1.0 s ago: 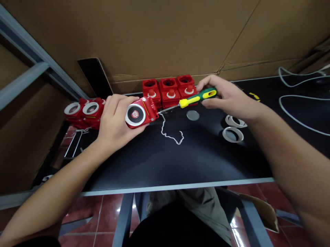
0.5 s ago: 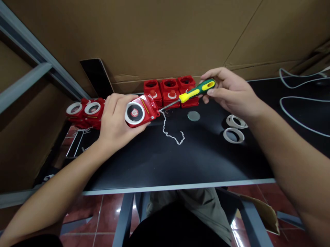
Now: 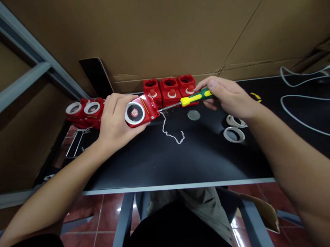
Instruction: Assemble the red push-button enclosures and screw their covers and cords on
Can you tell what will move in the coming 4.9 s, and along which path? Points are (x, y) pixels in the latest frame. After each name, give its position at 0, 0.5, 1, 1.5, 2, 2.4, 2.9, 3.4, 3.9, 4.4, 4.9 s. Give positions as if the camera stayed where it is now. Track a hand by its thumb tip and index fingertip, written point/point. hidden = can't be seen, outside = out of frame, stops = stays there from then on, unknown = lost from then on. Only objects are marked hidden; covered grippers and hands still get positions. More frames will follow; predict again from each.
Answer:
right hand: (203, 84)/(196, 92) (205, 91)/(203, 88) (208, 81)/(210, 97) (202, 95)/(203, 89) (204, 88)/(202, 90) (207, 82)/(205, 100) (202, 93)/(203, 86) (203, 90)/(200, 94) (204, 92)/(201, 93) (208, 84)/(201, 92) (207, 93)/(206, 88)

